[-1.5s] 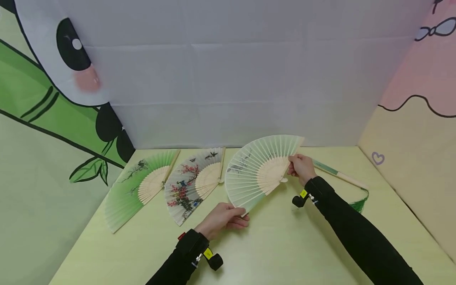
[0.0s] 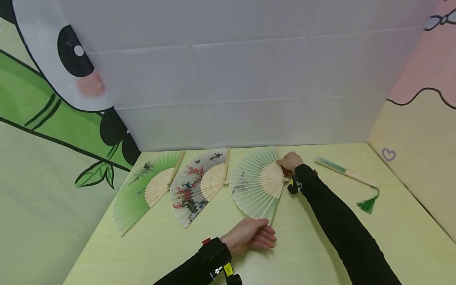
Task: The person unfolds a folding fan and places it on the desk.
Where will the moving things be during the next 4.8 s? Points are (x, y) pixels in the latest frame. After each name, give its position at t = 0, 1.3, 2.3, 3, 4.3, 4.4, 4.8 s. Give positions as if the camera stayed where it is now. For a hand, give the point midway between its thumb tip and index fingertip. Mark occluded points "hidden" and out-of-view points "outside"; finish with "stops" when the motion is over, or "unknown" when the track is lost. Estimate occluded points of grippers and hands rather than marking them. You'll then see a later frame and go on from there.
pale green folding fan: (258, 181) (267, 196) stops
green folding fan with tassel: (346, 172) (347, 171) (345, 173) (323, 166) (270, 181) (268, 182) (266, 182)
left hand: (266, 226) (294, 201) (318, 167) (313, 168) (264, 174) (262, 175) (257, 178)
right hand: (272, 166) (342, 170) (344, 183) (322, 177) (266, 180) (263, 180) (261, 181)

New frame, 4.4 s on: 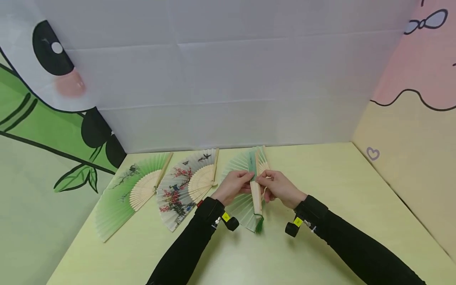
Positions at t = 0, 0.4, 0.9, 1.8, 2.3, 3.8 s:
green folding fan with tassel: (255, 184) (253, 183) (252, 178) (258, 166) (265, 164) (311, 172)
left hand: (249, 176) (244, 179) (237, 181) (224, 181) (219, 179) (320, 215)
right hand: (251, 182) (248, 183) (255, 181) (275, 177) (287, 173) (326, 151)

